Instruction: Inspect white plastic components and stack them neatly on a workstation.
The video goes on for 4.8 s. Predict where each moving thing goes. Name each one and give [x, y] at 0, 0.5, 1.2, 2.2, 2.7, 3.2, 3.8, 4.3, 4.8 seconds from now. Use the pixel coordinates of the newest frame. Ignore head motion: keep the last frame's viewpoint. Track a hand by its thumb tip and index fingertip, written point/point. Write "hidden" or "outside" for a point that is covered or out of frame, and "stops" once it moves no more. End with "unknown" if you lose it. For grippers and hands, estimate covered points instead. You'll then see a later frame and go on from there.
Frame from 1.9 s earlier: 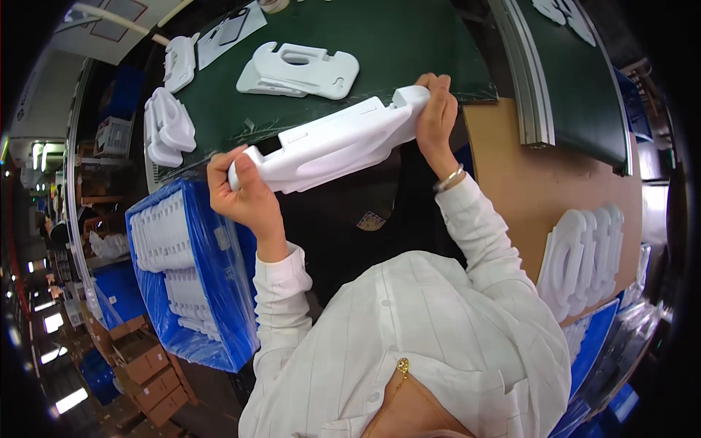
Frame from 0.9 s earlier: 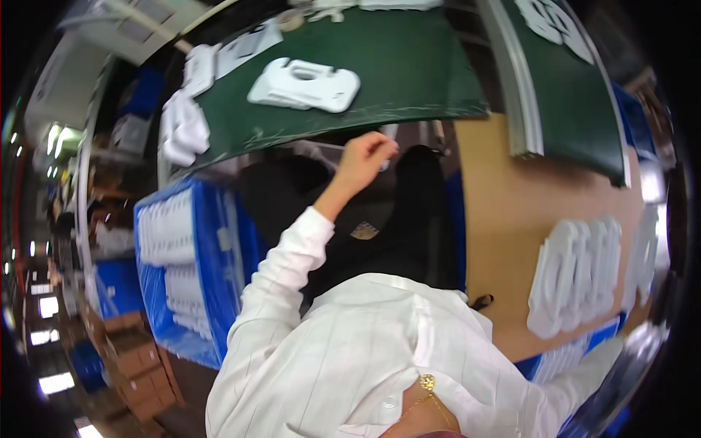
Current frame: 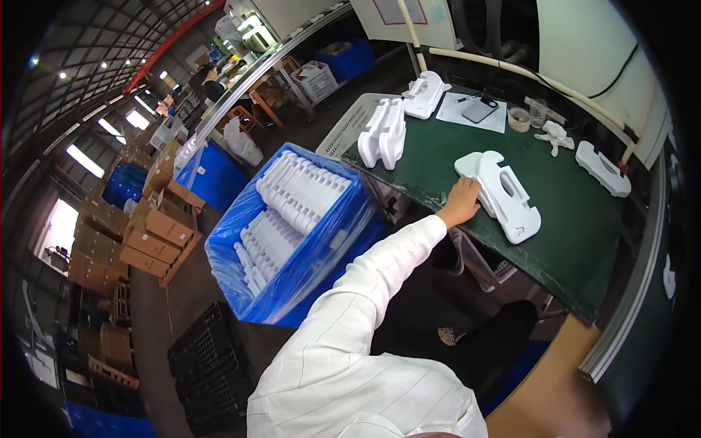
white plastic half shell with hook notches: [508, 197] [506, 194] [546, 185] [507, 232] [505, 249] [503, 256] [505, 257] [508, 237] [494, 214]
white plastic half shell with oval slot: [482, 184] [482, 184] [500, 190] [486, 228] [486, 242] [483, 250] [486, 251] [486, 235] [473, 219]
left hand: [478, 207]/[479, 186] [474, 204]/[479, 187] [485, 210]/[498, 186] [481, 201]/[500, 203] [485, 209]/[508, 215] [485, 213]/[510, 217] [487, 216]/[509, 220] [499, 235]/[497, 218] [476, 215]/[476, 201]
right hand: [611, 358]/[619, 349] [508, 220]/[521, 194] [537, 211]/[551, 191] [498, 240]/[524, 212] [506, 248]/[525, 222] [506, 248]/[524, 225] [504, 251]/[526, 227] [496, 249]/[508, 219] [511, 273]/[508, 258]

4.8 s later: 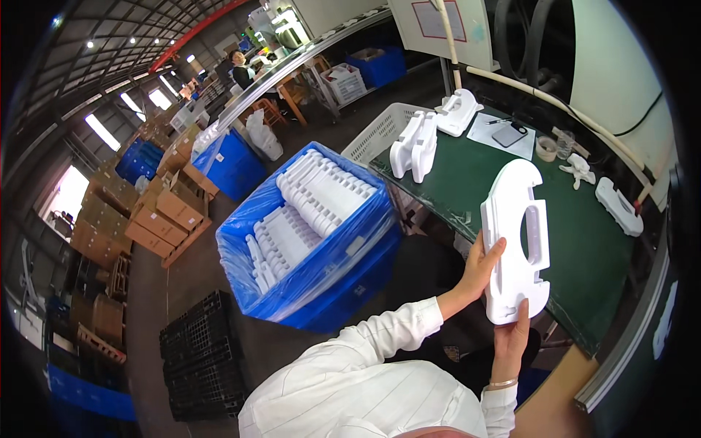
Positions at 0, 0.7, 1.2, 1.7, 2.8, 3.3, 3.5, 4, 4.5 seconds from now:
white plastic half shell with hook notches: [517, 241] [504, 242] [480, 254] [475, 254] [470, 263] [471, 259] [472, 263] [466, 265] [466, 262]
white plastic half shell with oval slot: [496, 243] [488, 248] [467, 258] [464, 259] [459, 268] [460, 264] [462, 268] [454, 271] [456, 268]
left hand: [503, 240]/[503, 226] [447, 206]/[478, 205] [427, 195]/[456, 190] [417, 185]/[444, 192] [410, 158]/[434, 189] [407, 158]/[439, 186] [395, 151]/[441, 183] [399, 151]/[431, 196] [385, 156]/[433, 192]
right hand: [526, 299]/[523, 285] [496, 309]/[512, 296] [481, 317]/[498, 305] [478, 317]/[495, 305] [486, 318]/[495, 299] [487, 317]/[495, 303] [489, 317]/[497, 301] [481, 318]/[490, 304] [482, 316]/[490, 296]

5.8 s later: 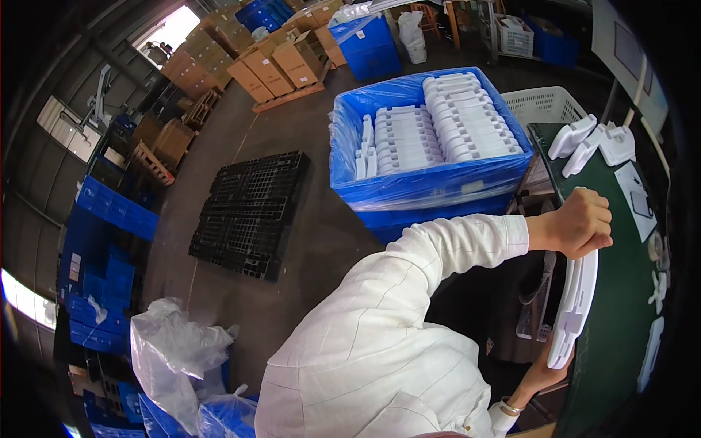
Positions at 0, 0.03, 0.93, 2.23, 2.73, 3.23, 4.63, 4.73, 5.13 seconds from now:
white plastic half shell with hook notches: [584, 287] [585, 286] [576, 281] [565, 281] [556, 286] [561, 284] [597, 287] [596, 282] [583, 314]
white plastic half shell with oval slot: [573, 285] [574, 284] [566, 282] [558, 279] [548, 288] [553, 287] [593, 282] [592, 276] [583, 306]
left hand: [607, 248]/[589, 237] [608, 250]/[590, 238] [596, 293]/[595, 288] [612, 310]/[598, 295] [566, 337]/[579, 320] [572, 337]/[580, 319] [615, 296]/[613, 292] [613, 310]/[613, 301] [584, 343]/[598, 319]
right hand: [553, 338]/[570, 336] [553, 338]/[570, 336] [551, 338]/[565, 335] [548, 338]/[570, 332] [551, 346]/[565, 340] [579, 340]/[583, 335] [573, 334]/[598, 338] [565, 330]/[595, 334] [627, 323]/[618, 303]

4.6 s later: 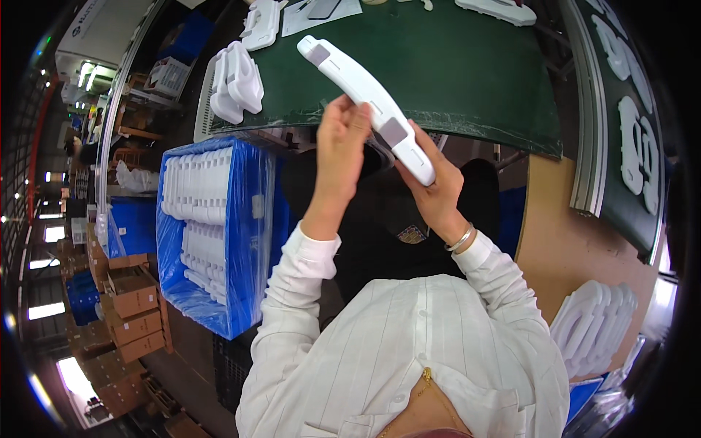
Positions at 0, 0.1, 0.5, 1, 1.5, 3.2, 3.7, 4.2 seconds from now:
white plastic half shell with hook notches: [370, 101] [364, 101] [402, 120] [410, 99] [376, 77] [268, 64] stops
white plastic half shell with oval slot: [361, 107] [355, 108] [391, 120] [399, 94] [365, 74] [259, 67] stops
stacked pair of white plastic shells: [637, 153] [637, 153] [637, 153] [637, 153] [637, 153] [637, 153] [553, 85] [471, 51]
left hand: [358, 101]/[360, 96] [377, 105]/[372, 96] [413, 150]/[392, 121] [380, 160]/[363, 134] [346, 137]/[329, 124] [387, 68]/[371, 48] [394, 88]/[381, 68] [398, 137]/[382, 115]
right hand: [400, 163]/[415, 127] [391, 174]/[404, 134] [409, 71]/[382, 83] [431, 46]/[404, 72] [382, 35]/[355, 56] unknown

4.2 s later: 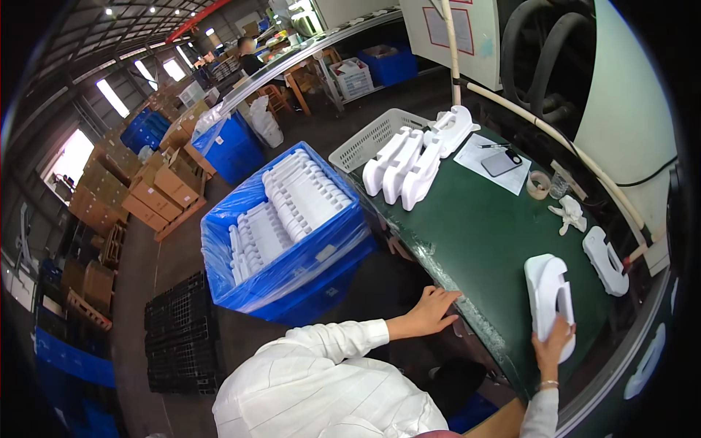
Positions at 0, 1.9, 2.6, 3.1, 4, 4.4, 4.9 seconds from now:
white ribbed half shell with oval slot: hidden hidden [415, 334] [410, 346] [400, 319] [416, 363] [407, 323]
white plastic half shell with hook notches: hidden hidden [447, 324] [477, 350] [457, 339] [447, 332] [457, 357]
left hand: [454, 316]/[460, 294] [489, 306]/[494, 287] [407, 310]/[418, 306] [396, 315]/[421, 321] [393, 320]/[409, 312] [394, 375]/[420, 367] [397, 319]/[419, 310]

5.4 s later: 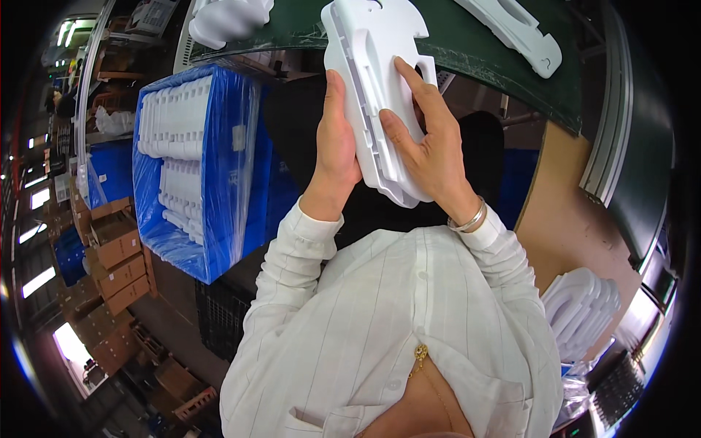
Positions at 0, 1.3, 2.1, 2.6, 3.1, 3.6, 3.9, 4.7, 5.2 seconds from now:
white ribbed half shell with oval slot: [361, 109] [373, 114] [374, 117] [376, 119] [364, 97] [363, 60] [381, 39] [380, 79] [368, 117]
white plastic half shell with hook notches: [389, 93] [401, 100] [402, 103] [404, 107] [387, 85] [377, 44] [389, 28] [393, 60] [381, 100]
left hand: [324, 71]/[366, 59] [331, 68]/[384, 59] [338, 63]/[384, 54] [341, 63]/[386, 56] [382, 75]/[363, 56] [349, 59]/[347, 37] [345, 64]/[330, 38] [222, 53]/[274, 21] [193, 36]/[263, 34]
right hand: [383, 117]/[398, 64] [397, 115]/[413, 63] [395, 125]/[407, 71] [395, 125]/[405, 73] [393, 120]/[391, 77] [430, 106]/[409, 93] [437, 105]/[436, 79] [418, 140]/[441, 106] [441, 129]/[435, 100]

